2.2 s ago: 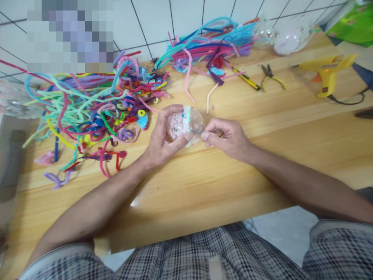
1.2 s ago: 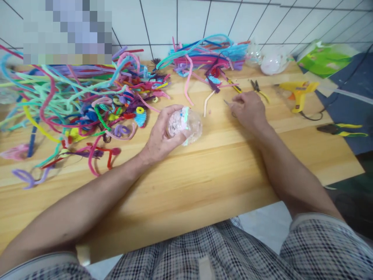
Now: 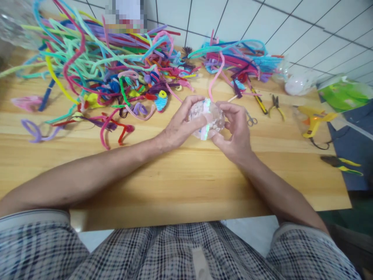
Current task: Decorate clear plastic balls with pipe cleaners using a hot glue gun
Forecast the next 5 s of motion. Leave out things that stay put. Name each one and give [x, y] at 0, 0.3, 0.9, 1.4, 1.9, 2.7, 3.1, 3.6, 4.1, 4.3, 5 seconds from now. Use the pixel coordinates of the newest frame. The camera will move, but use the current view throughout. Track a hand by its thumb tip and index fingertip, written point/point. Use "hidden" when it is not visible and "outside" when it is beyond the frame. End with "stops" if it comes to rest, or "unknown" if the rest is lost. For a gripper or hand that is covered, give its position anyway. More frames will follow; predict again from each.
clear plastic ball with pastel pipe cleaner bands: [206, 120] [207, 117] [202, 111] [204, 111] [207, 118] [209, 119] [210, 117] [209, 118] [210, 119] [210, 119] [203, 126]
left hand: [212, 117]/[205, 101] [206, 103]/[208, 100] [195, 89]/[212, 101] [198, 85]/[212, 100] [210, 129]/[204, 96] [210, 137]/[209, 99] [211, 142]/[210, 98] [211, 140]/[212, 101] [212, 141]/[212, 102] [206, 125]/[207, 99] [208, 121]/[208, 107]
right hand: [205, 133]/[217, 109] [214, 128]/[221, 103] [208, 122]/[213, 103] [206, 123]/[214, 100] [204, 139]/[213, 102] [203, 141]/[215, 103] [205, 143]/[216, 102] [201, 142]/[214, 101] [200, 144]/[216, 103] [202, 143]/[220, 102] [198, 145]/[204, 115]

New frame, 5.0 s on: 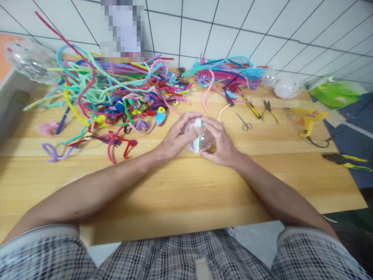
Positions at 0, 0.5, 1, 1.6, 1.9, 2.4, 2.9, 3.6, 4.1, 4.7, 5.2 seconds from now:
clear plastic ball with pastel pipe cleaner bands: [199, 135] [200, 134] [203, 133] [202, 134] [200, 132] [205, 130] [201, 125] [200, 123] [198, 121] [201, 121] [202, 121]
light blue woven pipe cleaner piece: [160, 117] [160, 117] [160, 117] [160, 117] [160, 117] [160, 117] [160, 117] [159, 118] [149, 103] [158, 103] [171, 115]
long hot pink pipe cleaner: [110, 146] [110, 146] [110, 146] [110, 146] [110, 146] [110, 146] [110, 146] [119, 148] [125, 148] [126, 155] [117, 176]
red pipe cleaner with dark tassel: hidden hidden hidden hidden hidden hidden hidden hidden hidden [154, 119] [156, 129]
left hand: [202, 131]/[202, 117] [204, 136]/[202, 117] [208, 149]/[208, 120] [208, 143]/[209, 119] [198, 133]/[199, 111] [206, 157]/[206, 113] [201, 137]/[195, 107] [167, 124]/[158, 116] [148, 86]/[141, 95] [151, 86]/[149, 97] [162, 94]/[160, 103]
right hand: [197, 153]/[199, 126] [197, 155]/[204, 118] [208, 136]/[206, 121] [211, 134]/[206, 119] [209, 132]/[205, 119] [217, 120]/[209, 117] [198, 145]/[205, 111] [198, 139]/[205, 109] [196, 137]/[203, 107] [198, 140]/[211, 103] [201, 144]/[206, 117]

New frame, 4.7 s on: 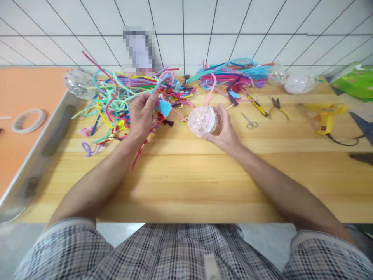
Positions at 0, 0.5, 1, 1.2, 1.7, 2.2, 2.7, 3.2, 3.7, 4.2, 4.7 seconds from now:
light blue woven pipe cleaner piece: [164, 107] [172, 116] [199, 140] [200, 147] [203, 150] [200, 161] [199, 157] [198, 160] [200, 161] [201, 160] [202, 164]
long hot pink pipe cleaner: [139, 151] [128, 163] [142, 173] [148, 175] [156, 175] [154, 181] [157, 179] [159, 181] [167, 176] [160, 185] [157, 185]
red pipe cleaner with dark tassel: [161, 121] [161, 128] [187, 137] [189, 142] [191, 145] [195, 151] [193, 147] [192, 148] [192, 144] [195, 153] [193, 156]
left hand: [158, 94]/[158, 103] [163, 100]/[164, 107] [188, 140]/[193, 134] [191, 149]/[192, 149] [190, 148]/[190, 150] [192, 150]/[194, 151] [193, 148]/[195, 147] [192, 148]/[196, 150] [195, 146]/[194, 149] [195, 154]/[195, 153] [194, 154]/[197, 153]
right hand: [199, 138]/[213, 104] [199, 140]/[201, 116] [199, 143]/[200, 141] [197, 150]/[198, 146] [202, 152]/[202, 145] [191, 151]/[195, 153] [190, 150]/[194, 153] [189, 152]/[191, 156] [192, 150]/[193, 156] [201, 153]/[202, 161] [198, 154]/[195, 162]

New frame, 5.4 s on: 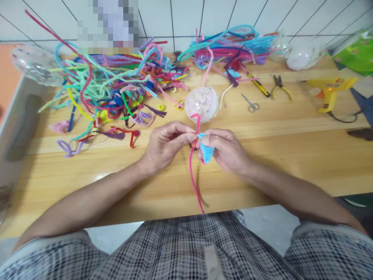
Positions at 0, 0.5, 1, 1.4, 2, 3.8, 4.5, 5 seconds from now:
light blue woven pipe cleaner piece: [207, 152] [207, 155] [207, 157] [213, 163] [209, 158] [242, 140] [219, 140] [215, 145]
long hot pink pipe cleaner: [191, 163] [188, 169] [186, 163] [197, 166] [196, 166] [227, 158] [207, 169] [207, 169]
left hand: [201, 137]/[195, 137] [202, 140]/[196, 139] [199, 147]/[200, 146] [207, 147]/[202, 150] [206, 145]/[196, 148] unknown
right hand: [198, 141]/[200, 146] [200, 142]/[201, 149] [195, 143]/[199, 151] [201, 143]/[205, 155] [197, 144]/[203, 153] [220, 140]/[226, 147] [214, 136]/[214, 128] [201, 139]/[202, 141]

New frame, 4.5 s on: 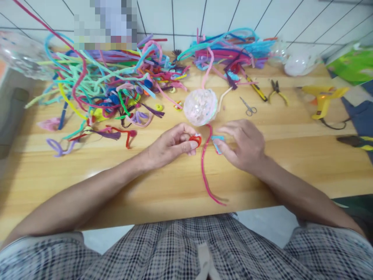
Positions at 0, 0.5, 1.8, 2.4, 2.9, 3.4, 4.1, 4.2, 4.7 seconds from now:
light blue woven pipe cleaner piece: [217, 144] [213, 150] [213, 150] hidden hidden hidden hidden hidden hidden
left hand: [202, 146]/[195, 139] [204, 151]/[194, 143] [201, 144]/[195, 147] [201, 147]/[198, 147] [197, 145]/[194, 150] [198, 148]/[196, 154] [202, 144]/[194, 141] stops
right hand: [213, 139]/[212, 131] [199, 142]/[200, 145] [195, 142]/[197, 141] [199, 142]/[202, 143] [198, 139]/[203, 141] [201, 143]/[199, 145] [195, 141]/[201, 144] [196, 143]/[201, 146] [194, 145]/[200, 146]

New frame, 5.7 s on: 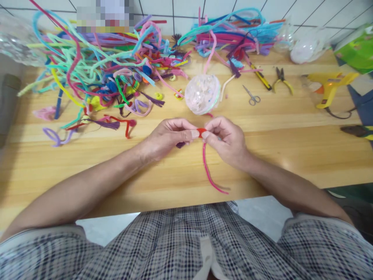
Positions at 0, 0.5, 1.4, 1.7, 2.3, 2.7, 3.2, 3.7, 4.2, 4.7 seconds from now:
left hand: [204, 137]/[195, 136] [202, 132]/[194, 135] [202, 129]/[193, 130] [204, 132]/[195, 132] [204, 134]/[195, 131] [207, 135]/[199, 131] [207, 135]/[199, 138] [210, 142]/[201, 141] [205, 133]/[197, 137] [206, 135]/[195, 137]

